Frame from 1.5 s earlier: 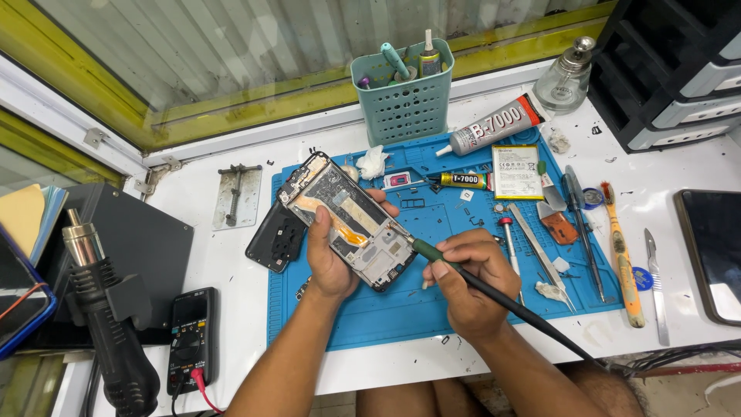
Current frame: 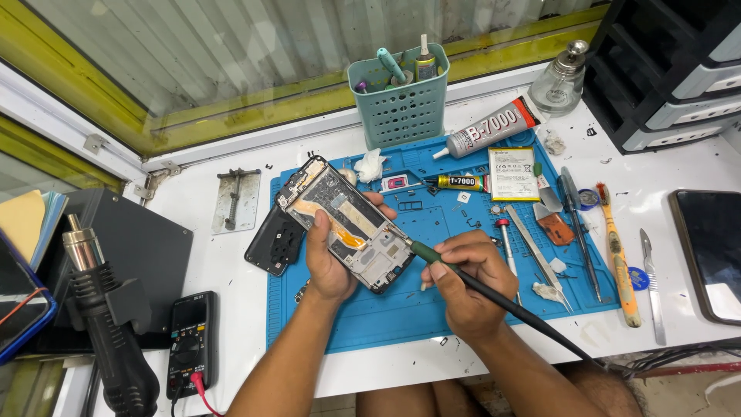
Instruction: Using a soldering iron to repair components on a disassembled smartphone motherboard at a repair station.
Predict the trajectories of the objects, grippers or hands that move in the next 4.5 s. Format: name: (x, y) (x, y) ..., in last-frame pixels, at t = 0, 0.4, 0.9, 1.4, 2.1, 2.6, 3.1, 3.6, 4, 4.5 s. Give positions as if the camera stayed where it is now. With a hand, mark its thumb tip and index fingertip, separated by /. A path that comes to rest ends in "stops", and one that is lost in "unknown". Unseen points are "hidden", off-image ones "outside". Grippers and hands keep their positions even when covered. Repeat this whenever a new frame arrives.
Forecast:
left hand: (316, 207)/(377, 191) (318, 208)/(377, 192) (318, 209)/(377, 193) (320, 209)/(378, 193) (320, 210)/(378, 193) (330, 215)/(384, 196) (327, 214)/(383, 194) stops

